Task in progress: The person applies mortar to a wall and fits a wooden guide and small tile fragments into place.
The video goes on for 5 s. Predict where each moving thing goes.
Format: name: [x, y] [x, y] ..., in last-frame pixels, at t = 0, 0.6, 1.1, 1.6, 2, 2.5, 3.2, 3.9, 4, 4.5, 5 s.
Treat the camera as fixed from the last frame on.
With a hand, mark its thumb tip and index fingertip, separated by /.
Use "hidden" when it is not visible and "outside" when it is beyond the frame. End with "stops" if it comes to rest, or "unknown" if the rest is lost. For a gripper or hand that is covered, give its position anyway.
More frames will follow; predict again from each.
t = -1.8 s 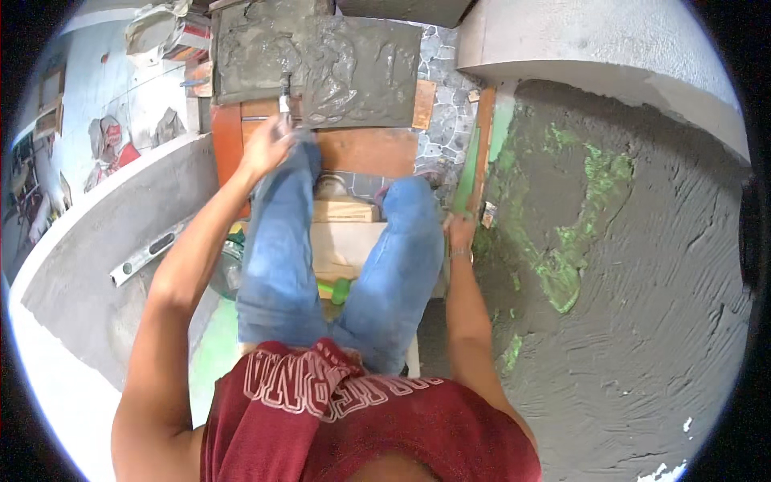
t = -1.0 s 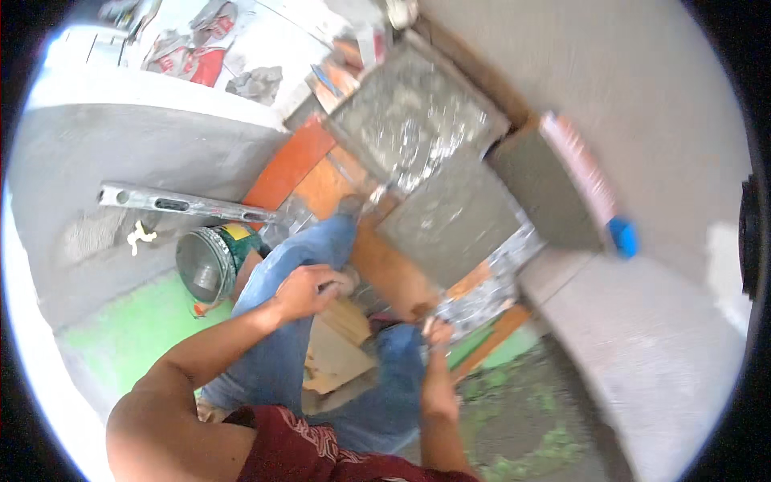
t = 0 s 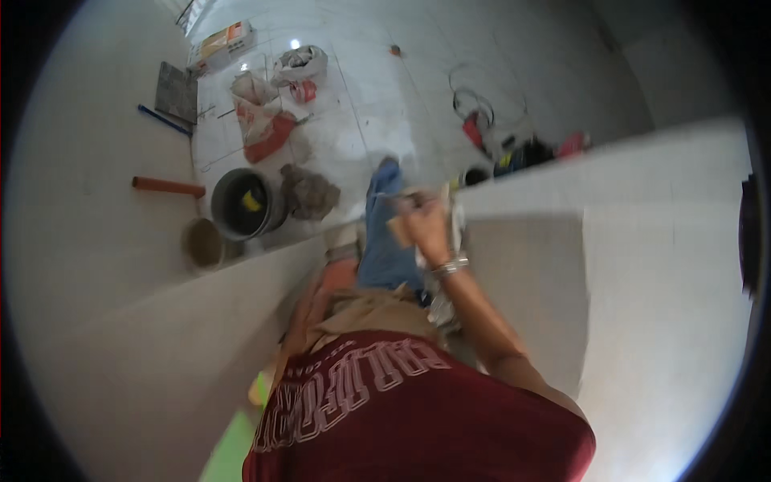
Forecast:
long metal nail: hidden hidden hidden hidden hidden hidden hidden [462, 170] [471, 175] [488, 118] [465, 55]
bunch of small wooden shims: [401, 228] [368, 97] [466, 131] [448, 121] [424, 116] [423, 110] [433, 100] [437, 96] [441, 104] [486, 111] [459, 53]
left hand: [319, 297]/[315, 278] [349, 75]/[350, 85] [393, 35]/[392, 41] [457, 121]/[454, 127] [429, 118]/[425, 122] [427, 110]/[425, 113] [436, 104]/[433, 104] [441, 103]/[437, 101] [446, 109]/[442, 105] [493, 118]/[488, 121] [470, 57]/[464, 63]
right hand: [398, 202]/[396, 200] [355, 76]/[355, 88] [480, 130]/[473, 130] [451, 128]/[453, 131] [482, 186]/[483, 190] [478, 179]/[481, 185] [464, 178]/[460, 180] [459, 169]/[456, 170] [468, 171]/[463, 171] [504, 143]/[498, 144] [516, 162]/[518, 166]

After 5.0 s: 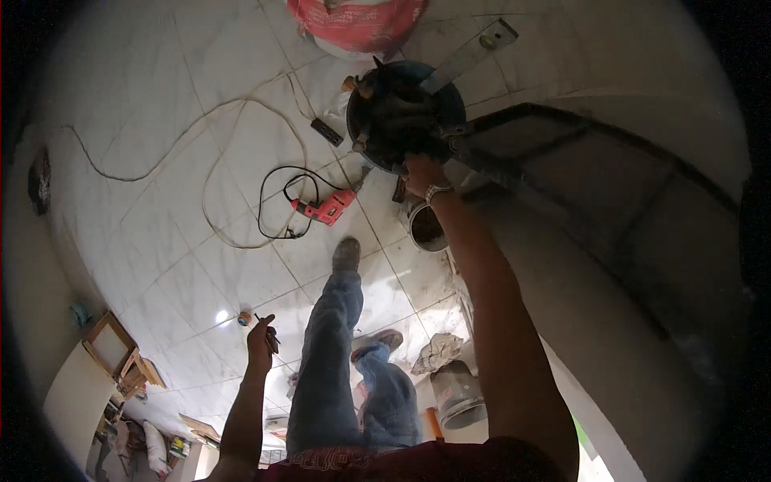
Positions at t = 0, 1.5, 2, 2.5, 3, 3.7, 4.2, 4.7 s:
claw hammer with black handle: [416, 147] outside [603, 454] [622, 394] [623, 400] [593, 405] [578, 396] [563, 351]
long metal nail: [265, 328] outside [668, 389] [663, 348] [663, 346] [669, 336] [691, 400] hidden
bunch of small wooden shims: [272, 342] outside hidden hidden hidden hidden [683, 415] hidden
left hand: [261, 319]/[273, 318] outside [684, 388]/[684, 383] [678, 346]/[678, 341] [681, 346]/[682, 338] [687, 335]/[690, 328] [694, 409]/[692, 402] unknown
right hand: [405, 178]/[404, 166] outside [627, 442]/[621, 443] [635, 391]/[621, 394] [637, 394]/[625, 397] [601, 407]/[593, 405] [583, 390]/[583, 387] [567, 343]/[566, 342]

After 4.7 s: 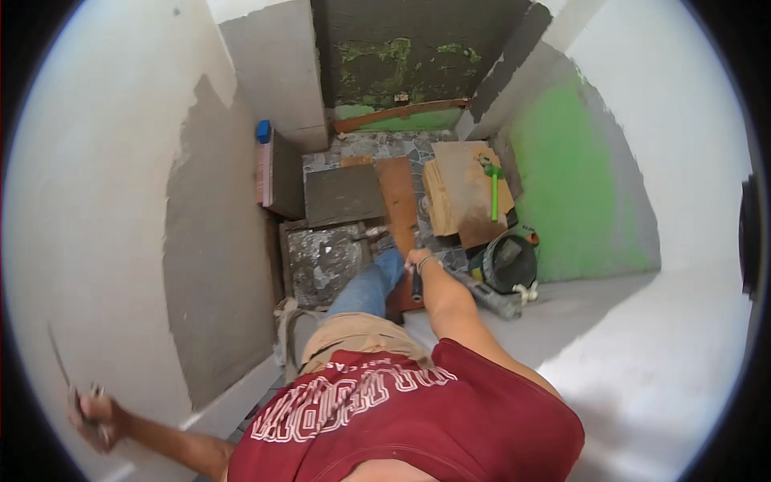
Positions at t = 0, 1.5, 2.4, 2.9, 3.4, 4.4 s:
claw hammer with black handle: [417, 272] [440, 127] [459, 160] [453, 165] hidden hidden
long metal nail: [58, 355] hidden [355, 203] [360, 177] [365, 156] [355, 153]
bunch of small wooden shims: [99, 422] hidden [377, 221] [376, 193] [375, 171] [371, 164]
left hand: [74, 402]/[71, 392] [426, 232]/[425, 226] [362, 209]/[363, 207] [377, 189]/[375, 187] [368, 158]/[369, 159] [363, 156]/[363, 156]
right hand: [408, 265]/[406, 267] [444, 133]/[448, 132] [454, 162]/[456, 157] [457, 167]/[457, 165] [402, 135]/[399, 138] [393, 127]/[389, 132]

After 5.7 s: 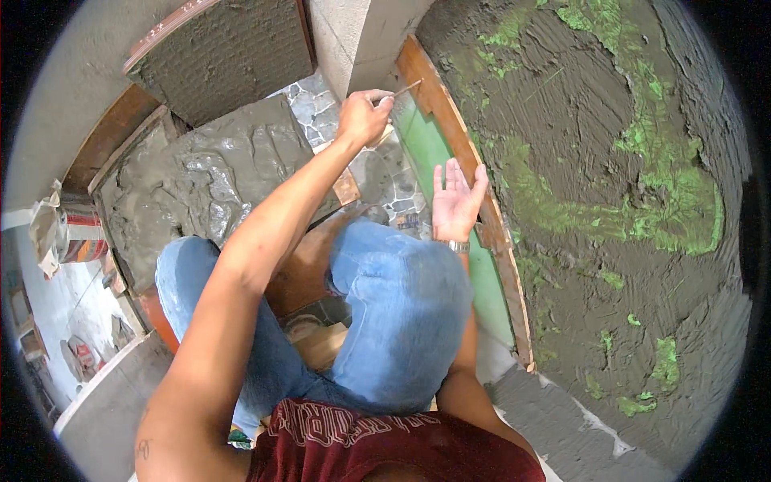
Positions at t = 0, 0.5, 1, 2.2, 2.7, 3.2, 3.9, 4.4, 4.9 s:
claw hammer with black handle: hidden hidden hidden [446, 275] [456, 310] [455, 244] [277, 205] [278, 183] [373, 114]
long metal nail: [407, 88] [409, 86] [411, 87] hidden hidden [414, 87] [410, 83] [420, 84] [423, 76]
bunch of small wooden shims: hidden [385, 125] [377, 128] [358, 94] [436, 132] [413, 126] [392, 122] [402, 121] [429, 118]
left hand: [391, 99]/[389, 97] [387, 92]/[386, 89] [385, 97]/[389, 102] [371, 64]/[378, 69] [440, 101]/[444, 97] [406, 92]/[409, 89] [386, 85]/[392, 80] [400, 85]/[405, 80] [415, 82]/[421, 75]
right hand: [485, 170]/[466, 163] [484, 172]/[465, 164] [480, 174]/[466, 164] [445, 269]/[444, 274] [453, 325]/[461, 320] [446, 261]/[452, 251] [308, 215]/[311, 200] [316, 227]/[319, 176] [379, 138]/[409, 113]

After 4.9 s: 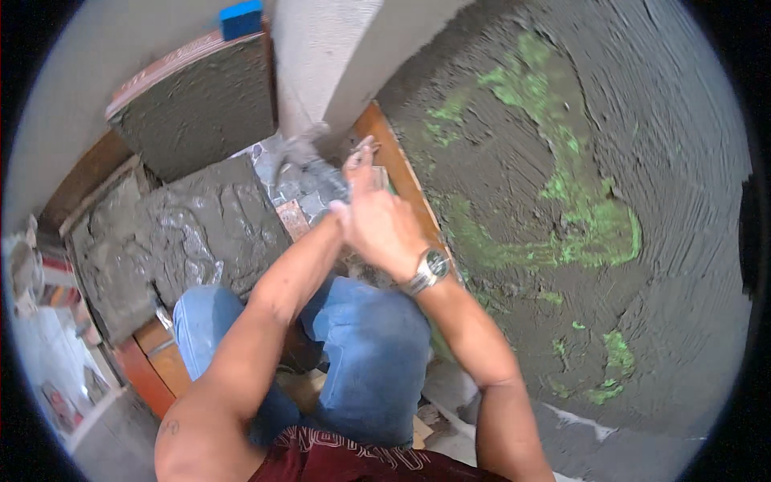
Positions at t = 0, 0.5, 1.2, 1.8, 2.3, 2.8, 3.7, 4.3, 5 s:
claw hammer with black handle: [334, 187] [365, 187] [362, 184] [334, 189] [313, 189] [350, 190] [344, 200] [359, 192] [399, 344]
long metal nail: [373, 145] [363, 146] [356, 152] [336, 152] hidden hidden hidden hidden hidden
bunch of small wooden shims: [381, 178] [392, 172] [372, 209] [355, 238] [279, 248] [161, 252] [178, 258] [197, 251] [200, 249]
left hand: [367, 146]/[372, 139] [375, 144]/[383, 139] [403, 170]/[405, 169] [355, 212]/[360, 218] [283, 229]/[281, 230] [172, 212]/[183, 201] [195, 222]/[201, 208] [218, 219]/[226, 206] [233, 220]/[231, 220]
right hand: [340, 208]/[364, 183] [359, 200]/[391, 203] [359, 192]/[381, 186] [331, 195]/[352, 191] [319, 200]/[331, 201] [350, 201]/[369, 198] [342, 214]/[362, 209] [358, 203]/[370, 204] [392, 350]/[399, 348]

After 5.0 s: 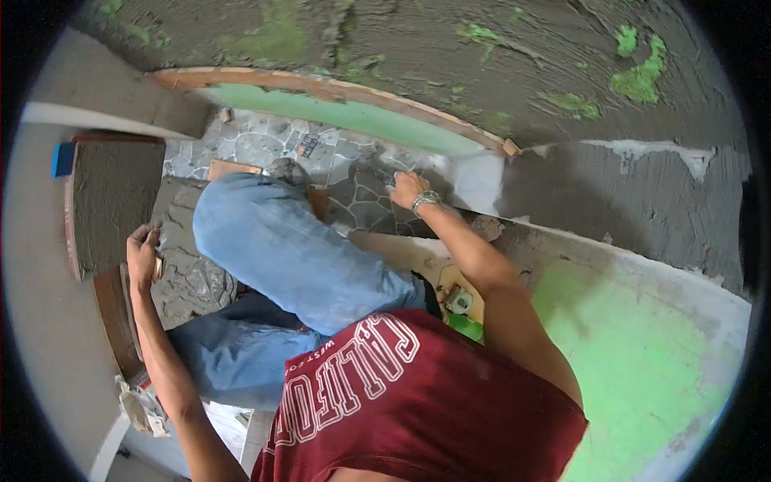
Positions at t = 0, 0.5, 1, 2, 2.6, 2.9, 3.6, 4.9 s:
claw hammer with black handle: [390, 180] [388, 182] [388, 189] [397, 188] [397, 188] [395, 189] [385, 192] [194, 117]
bunch of small wooden shims: [158, 268] [164, 281] [154, 124] [180, 111] [178, 111] [175, 117] [172, 122] [158, 105]
long wooden guide strip: [349, 93] [349, 93] [307, 102] [319, 98] [320, 102] [317, 104] [305, 105] [318, 94]
left hand: [155, 231]/[158, 231] [158, 245]/[163, 240] [145, 94]/[157, 106] [164, 77]/[185, 80] [163, 79]/[179, 84] [160, 83]/[174, 90] [158, 89]/[174, 93] [158, 78]/[157, 97]
right hand: [387, 191]/[396, 184] [388, 190]/[396, 180] [393, 197]/[399, 186] [396, 197]/[405, 186] [399, 200]/[407, 187] [397, 199]/[404, 186] [384, 201]/[390, 188] [194, 137]/[209, 126]

